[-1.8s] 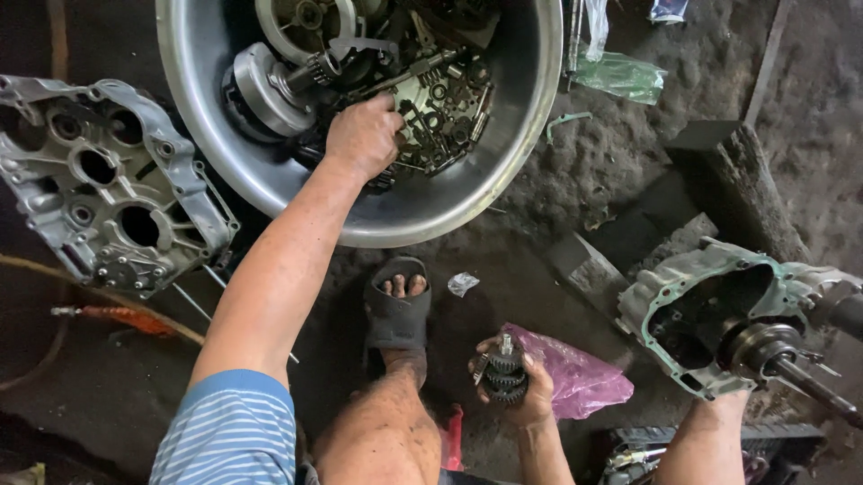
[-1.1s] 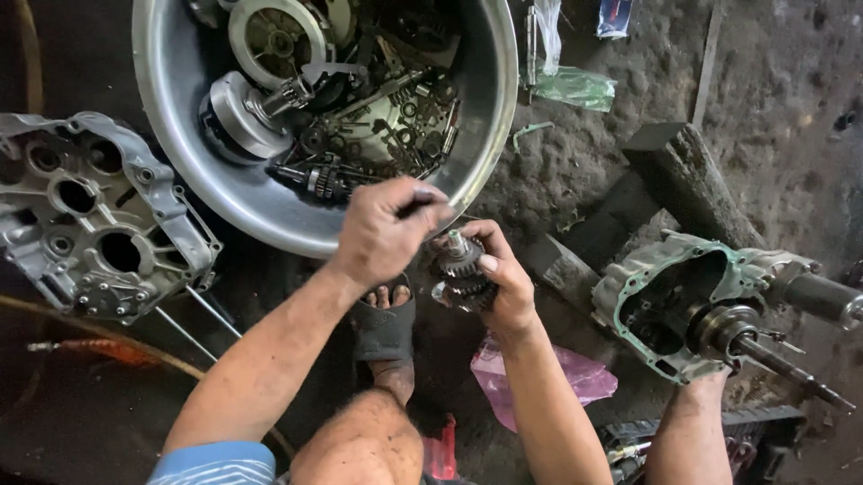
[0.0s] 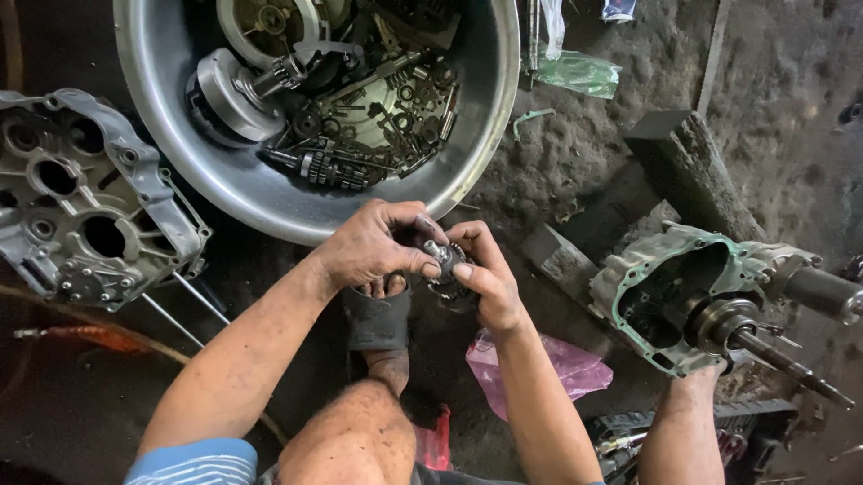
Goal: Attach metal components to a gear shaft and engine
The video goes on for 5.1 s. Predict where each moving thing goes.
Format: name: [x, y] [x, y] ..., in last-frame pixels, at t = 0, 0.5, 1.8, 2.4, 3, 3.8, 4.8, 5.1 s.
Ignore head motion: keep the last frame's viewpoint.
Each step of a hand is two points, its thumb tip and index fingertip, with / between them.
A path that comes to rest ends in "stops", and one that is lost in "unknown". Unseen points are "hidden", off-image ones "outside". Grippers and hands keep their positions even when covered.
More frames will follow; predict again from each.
gear shaft with stacked gears: [448, 269] [456, 271] [472, 265] [466, 267] [462, 276] [480, 314] stops
metal collar with pointed tab: [436, 252] [447, 251] [437, 213] hidden hidden [470, 286] [463, 298] [467, 296]
left hand: [447, 275]/[442, 246] [455, 264]/[457, 240] [427, 206]/[426, 186] [447, 247]/[450, 231] [462, 260]/[477, 240] [469, 298]/[469, 290] [314, 189]/[333, 188] [335, 180]/[333, 182]
right hand: [460, 268]/[449, 235] [470, 266]/[454, 237] [500, 253]/[480, 234] [473, 267]/[470, 234] [482, 278]/[473, 248] [501, 287]/[472, 268] [487, 304]/[465, 283] [489, 301]/[468, 281]

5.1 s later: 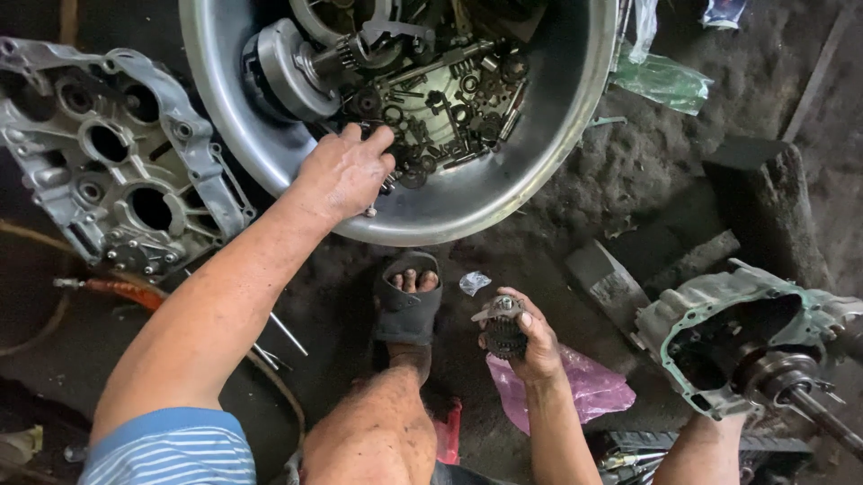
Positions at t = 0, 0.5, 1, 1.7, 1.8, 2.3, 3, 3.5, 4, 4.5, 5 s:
gear shaft with stacked gears: [506, 331] [502, 333] [504, 330] [500, 334] [500, 334] [500, 332] [512, 321] [509, 320] [506, 319] [514, 312] [516, 298]
metal collar with pointed tab: [499, 309] [496, 312] [497, 309] [492, 312] [492, 312] [493, 309] [512, 295] [508, 294] [505, 292] [517, 285] [530, 273]
slim dark shaft with small gears: [384, 179] [372, 164] [359, 148] [359, 147] [357, 142] [375, 163] stops
left hand: [379, 173]/[376, 174] [411, 184]/[441, 153] [375, 200]/[391, 179] [386, 206]/[379, 187] [389, 206]/[380, 188] [352, 98]/[346, 88] [361, 163]/[335, 164] [371, 116]/[360, 111] [366, 114]/[363, 117] [332, 176]/[330, 178] [377, 109]/[367, 112]
right hand: [523, 318]/[501, 292] [519, 320]/[497, 293] [519, 317]/[499, 291] [513, 320]/[494, 295] [513, 319]/[494, 295] [513, 315]/[490, 293] [541, 299]/[514, 280] [536, 299]/[508, 280] [532, 299]/[504, 280] [550, 292]/[518, 270] [560, 280]/[527, 261]

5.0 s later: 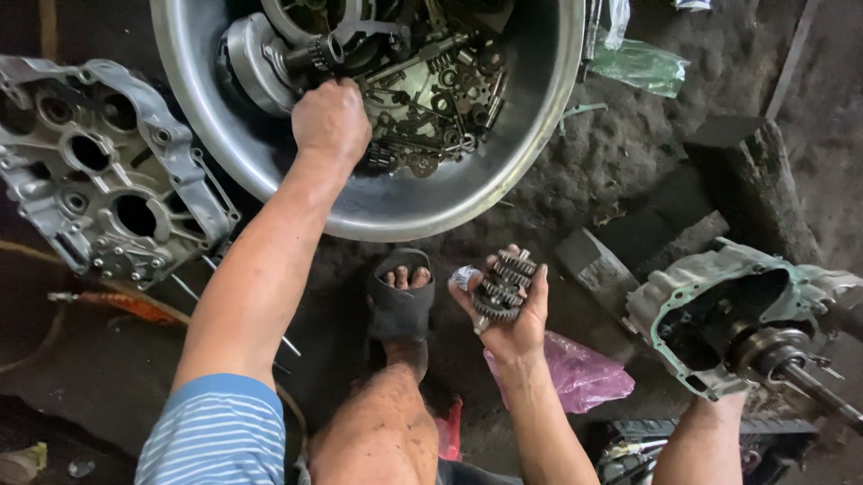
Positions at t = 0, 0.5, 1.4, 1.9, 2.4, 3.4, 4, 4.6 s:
gear shaft with stacked gears: [503, 287] [558, 332] outside [570, 462] outside [543, 467] stops
metal collar with pointed tab: [516, 261] [604, 306] [598, 462] hidden hidden hidden hidden hidden
left hand: [356, 106]/[347, 109] [485, 368]/[527, 356] outside outside outside outside outside outside
right hand: [546, 267]/[513, 250] [614, 327]/[565, 297] [599, 467]/[606, 436] [565, 407]/[552, 397] [576, 414]/[555, 418] [544, 374]/[521, 391] [567, 405]/[528, 403] [558, 397]/[519, 392]

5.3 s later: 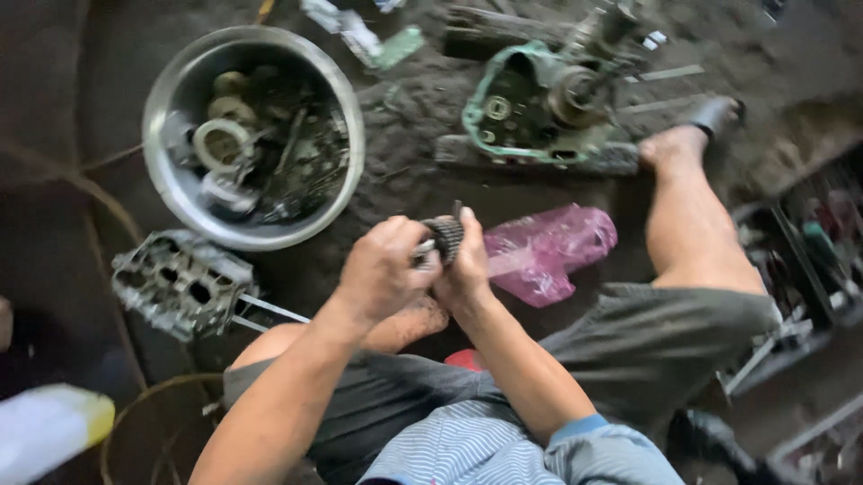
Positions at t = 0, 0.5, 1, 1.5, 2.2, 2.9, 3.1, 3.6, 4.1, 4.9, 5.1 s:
gear shaft with stacked gears: [440, 240] [478, 242] [454, 237] [441, 223] [445, 225] [439, 222] [435, 226] [436, 226] [442, 223] [525, 295] [520, 298]
left hand: [437, 256]/[427, 242] [466, 253]/[461, 239] [400, 231]/[405, 202] [286, 193]/[289, 201] [292, 188]/[292, 191] [283, 168]/[286, 171] [280, 175]/[279, 174] [279, 193]/[266, 181] [271, 186]/[271, 186] [343, 427]/[327, 410] [338, 412]/[314, 397]
right hand: [465, 207]/[440, 220] [471, 220]/[446, 233] [462, 206]/[442, 221] [438, 193]/[422, 207] [441, 197]/[425, 211] [435, 194]/[419, 208] [431, 197]/[415, 211] [431, 198]/[416, 213] [441, 188]/[425, 204] [533, 253]/[505, 265] [526, 259]/[498, 272]

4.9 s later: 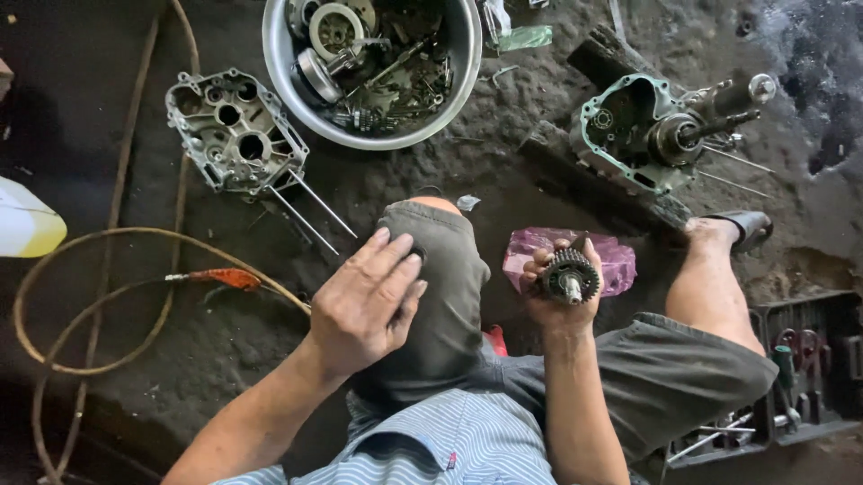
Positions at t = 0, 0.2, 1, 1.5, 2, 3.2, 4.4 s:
gear shaft with stacked gears: [568, 278] [565, 276] [558, 276] [554, 274] [549, 285] [500, 208] [492, 206]
small steel washer: hidden hidden hidden hidden hidden [428, 116] [394, 114]
left hand: [424, 282]/[422, 257] [423, 268]/[410, 241] [430, 267]/[431, 259] [429, 231]/[425, 219] [408, 209]/[397, 197] [426, 112]/[417, 93] [393, 115]/[380, 93]
right hand: [591, 243]/[563, 242] [585, 244]/[557, 245] [579, 242]/[554, 244] [574, 241]/[548, 243] [570, 249]/[541, 252] [518, 176]/[494, 181] [512, 184]/[492, 191]

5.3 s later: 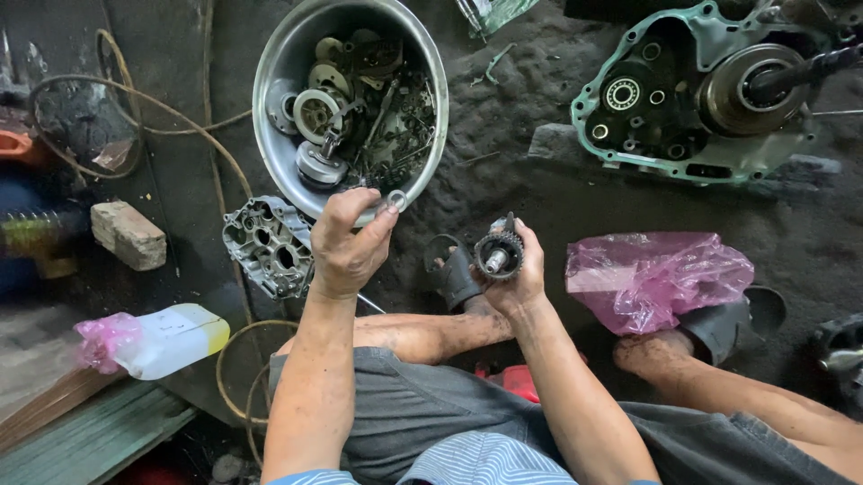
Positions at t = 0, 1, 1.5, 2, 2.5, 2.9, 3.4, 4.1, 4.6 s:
gear shaft with stacked gears: [499, 255] [503, 254] [497, 256] [498, 257] [507, 276] [520, 333] [574, 324] [542, 296] [537, 279]
small steel washer: [396, 201] [497, 261] [497, 263] hidden hidden hidden hidden hidden hidden
left hand: [391, 204]/[400, 208] [489, 265]/[493, 244] [496, 277]/[498, 252] [498, 279]/[493, 260] [509, 283]/[516, 283] [513, 327]/[521, 310] [536, 310]/[549, 297] [434, 221]/[442, 215] [353, 196]/[379, 179]
right hand: [518, 219]/[498, 236] [523, 221]/[505, 239] [521, 221]/[500, 236] [520, 222]/[497, 236] [522, 268]/[506, 245] [507, 396]/[515, 274] [580, 381]/[568, 275] [545, 334]/[549, 270] [540, 298]/[542, 263]

